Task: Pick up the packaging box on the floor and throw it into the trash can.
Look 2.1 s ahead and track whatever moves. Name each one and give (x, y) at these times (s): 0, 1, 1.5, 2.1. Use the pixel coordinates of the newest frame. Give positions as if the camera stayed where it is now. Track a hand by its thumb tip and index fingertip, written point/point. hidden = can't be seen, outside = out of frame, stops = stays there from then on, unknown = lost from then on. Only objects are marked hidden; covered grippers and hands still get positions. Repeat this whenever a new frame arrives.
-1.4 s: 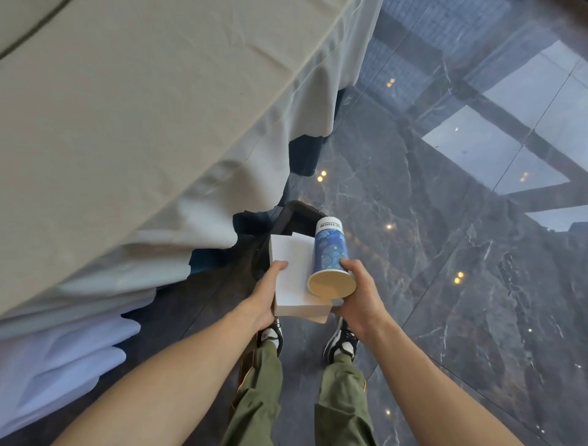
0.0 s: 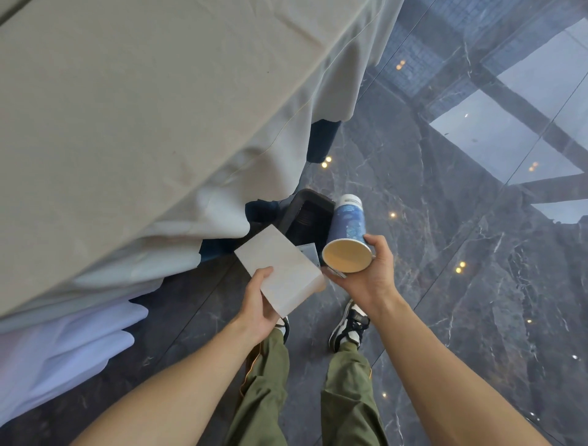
plain white box: (278, 269) (277, 272) (282, 273) (307, 271)
white box with printed product picture: (310, 262) (315, 261) (307, 237) (307, 237)
left hand: (274, 271)/(280, 272) (274, 271)/(276, 274) (272, 268)/(278, 271) (295, 269)/(298, 272)
right hand: (356, 238)/(341, 240) (326, 279)/(320, 287) (331, 257)/(332, 266) (327, 276)/(323, 278)

